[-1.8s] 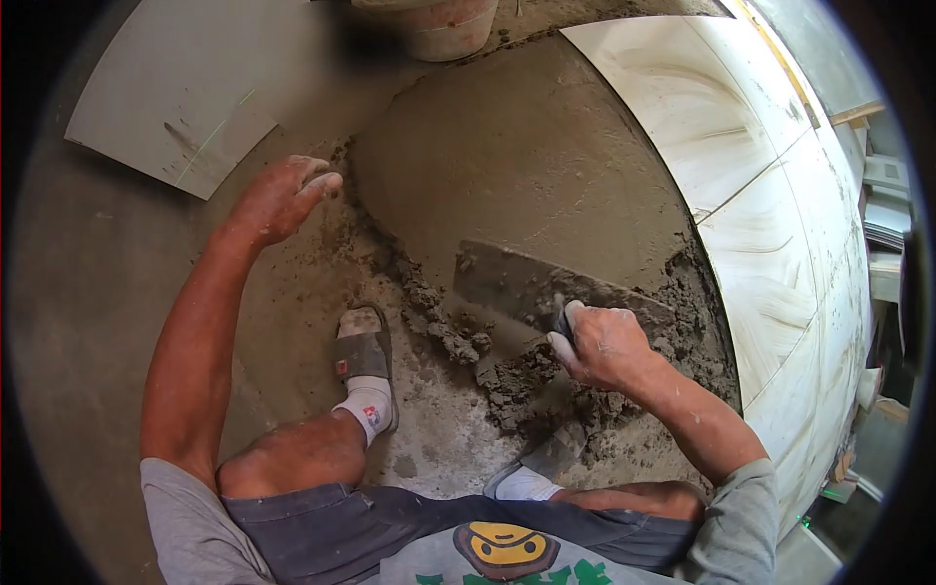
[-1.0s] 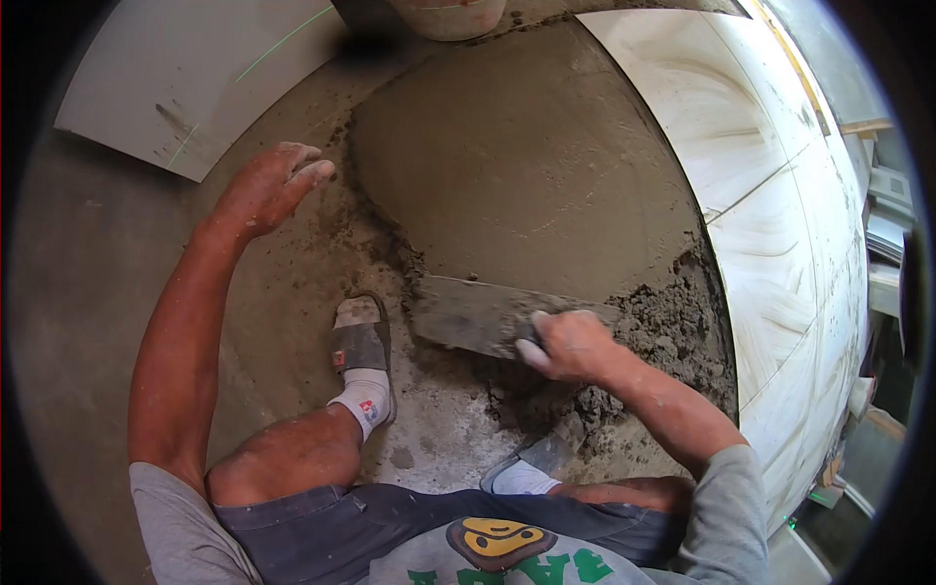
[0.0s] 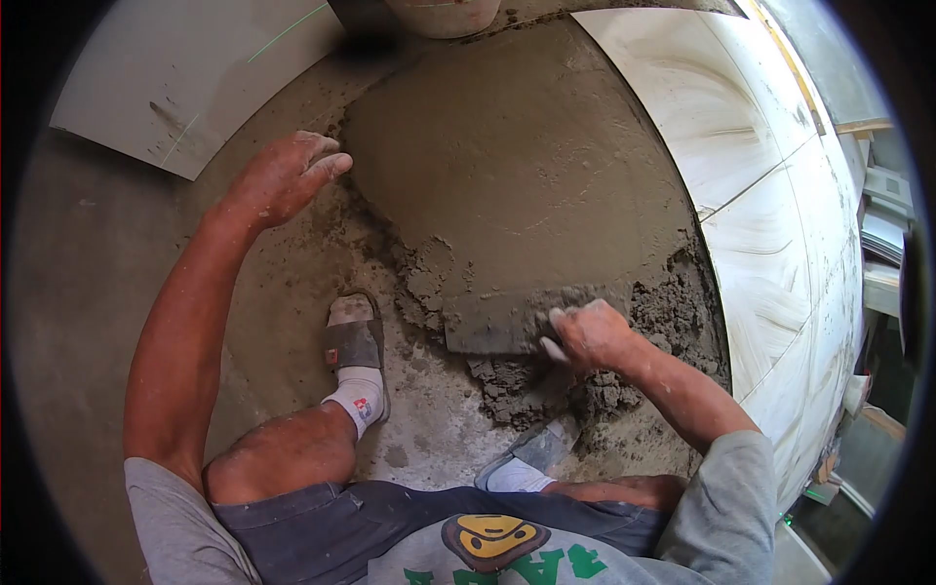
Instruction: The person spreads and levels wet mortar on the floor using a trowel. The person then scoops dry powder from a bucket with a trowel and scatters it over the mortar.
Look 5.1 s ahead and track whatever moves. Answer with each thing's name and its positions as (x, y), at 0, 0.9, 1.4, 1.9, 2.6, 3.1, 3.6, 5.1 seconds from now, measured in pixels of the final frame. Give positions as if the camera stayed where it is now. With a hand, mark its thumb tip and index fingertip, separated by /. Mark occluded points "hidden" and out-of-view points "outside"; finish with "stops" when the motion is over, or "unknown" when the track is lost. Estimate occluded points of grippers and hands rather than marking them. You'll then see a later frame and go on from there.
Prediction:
long rectangular plastering trowel: (537, 320) (519, 333) (497, 227) (519, 328) (706, 434) (684, 439) (656, 457) (562, 275)
left hand: (346, 162)/(329, 148) (344, 165)/(329, 151) (343, 159)/(330, 146) (348, 146)/(332, 140) (356, 129)/(346, 113) (456, 135)/(445, 111) (442, 140)/(431, 116) (332, 134)/(316, 125)
right hand: (545, 342)/(565, 327) (528, 343)/(548, 331) (499, 242)/(524, 231) (526, 339)/(547, 331) (700, 447)/(701, 456) (678, 442)/(674, 452) (648, 458)/(651, 465) (575, 317)/(596, 301)

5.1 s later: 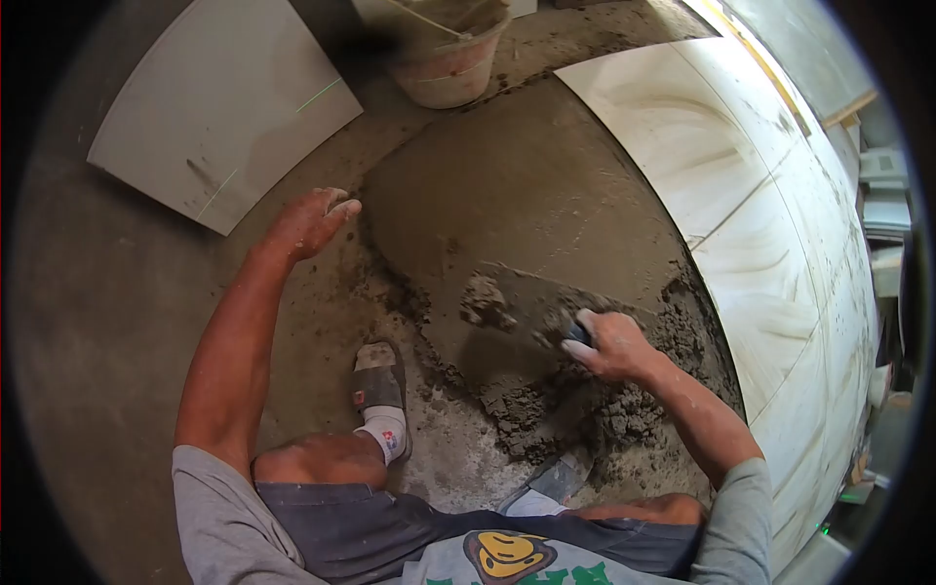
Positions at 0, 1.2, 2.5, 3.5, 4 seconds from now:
long rectangular plastering trowel: (556, 314) (491, 302) (504, 292) (476, 283) (535, 352)
left hand: (355, 205)/(340, 195) (336, 217)/(321, 208) (341, 228)/(327, 219) (328, 238)/(315, 232) (350, 233)/(334, 222)
right hand: (569, 350)/(588, 334) (499, 308)/(519, 300) (514, 305)/(528, 288) (478, 278)/(497, 269) (540, 365)/(556, 350)

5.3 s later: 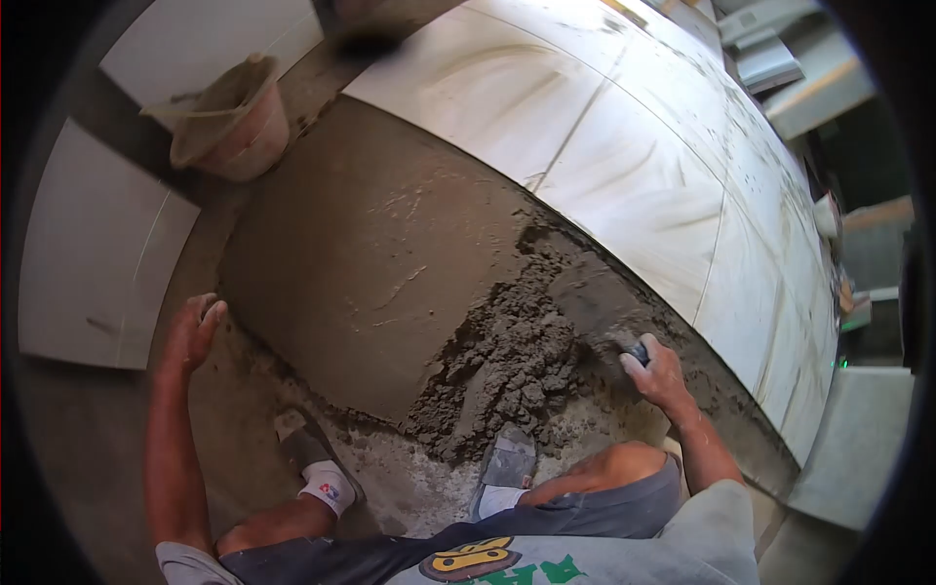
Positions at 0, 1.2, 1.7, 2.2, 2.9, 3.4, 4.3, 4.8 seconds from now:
long rectangular plastering trowel: (624, 341) (639, 397) (640, 396) (620, 392) (582, 422) stops
left hand: (220, 305)/(212, 297) (237, 267)/(228, 255) (211, 322)/(206, 314) (238, 348)/(231, 343) (222, 327)/(208, 319) (218, 321)/(200, 312) unknown
right hand: (620, 361)/(638, 356) (632, 404)/(639, 407) (636, 407)/(645, 413) (610, 402)/(620, 407) (313, 77)/(328, 52) (235, 101)/(245, 87) (248, 80)/(259, 73) (239, 92)/(249, 86)

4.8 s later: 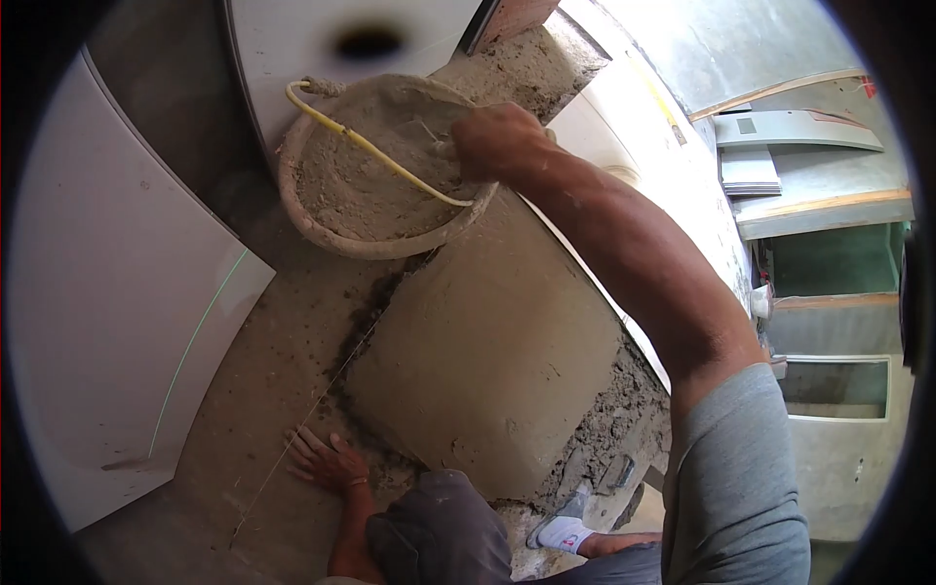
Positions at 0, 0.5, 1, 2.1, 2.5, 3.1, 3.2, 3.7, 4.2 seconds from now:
small wooden-handled scoop trowel: (442, 143) (438, 166) (451, 155) (570, 198) (513, 357) (492, 339) (482, 355) (552, 334) (589, 418)
right hand: (473, 166)/(479, 158) (481, 183)/(485, 182) (490, 176)/(502, 179) (586, 258)/(586, 259) (533, 415)/(536, 407) (528, 390)/(533, 387) (515, 411)/(519, 402) (560, 390)/(561, 385) (593, 463)/(588, 454)

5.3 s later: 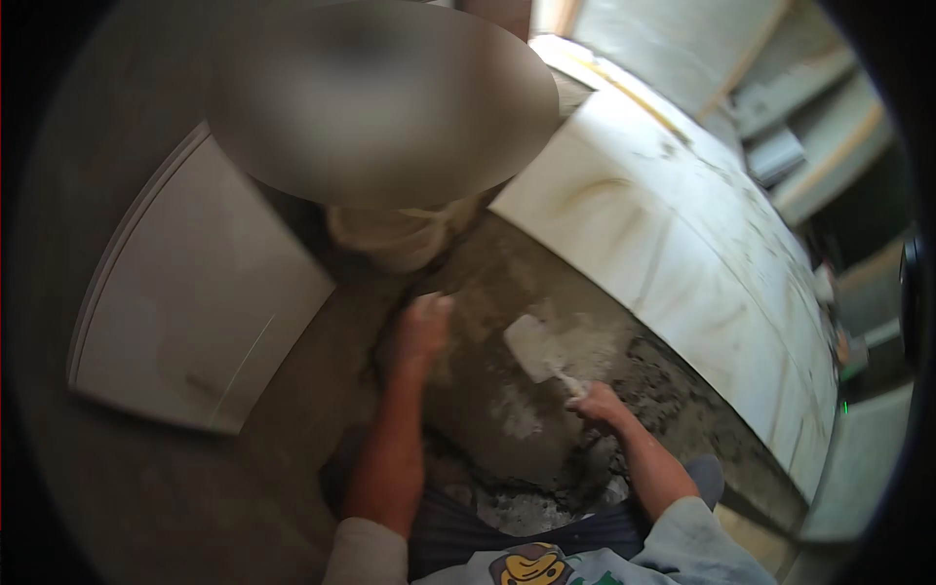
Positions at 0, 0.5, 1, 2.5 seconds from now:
small wooden-handled scoop trowel: (546, 360) (545, 371) (555, 299) (400, 207)
left hand: (445, 301)/(437, 298) (512, 321)/(492, 308) (512, 297)/(496, 288) (410, 271)/(407, 269)
right hand: (568, 405)/(577, 406) (550, 405)/(557, 400) (567, 353)/(580, 346) (420, 229)/(439, 224)

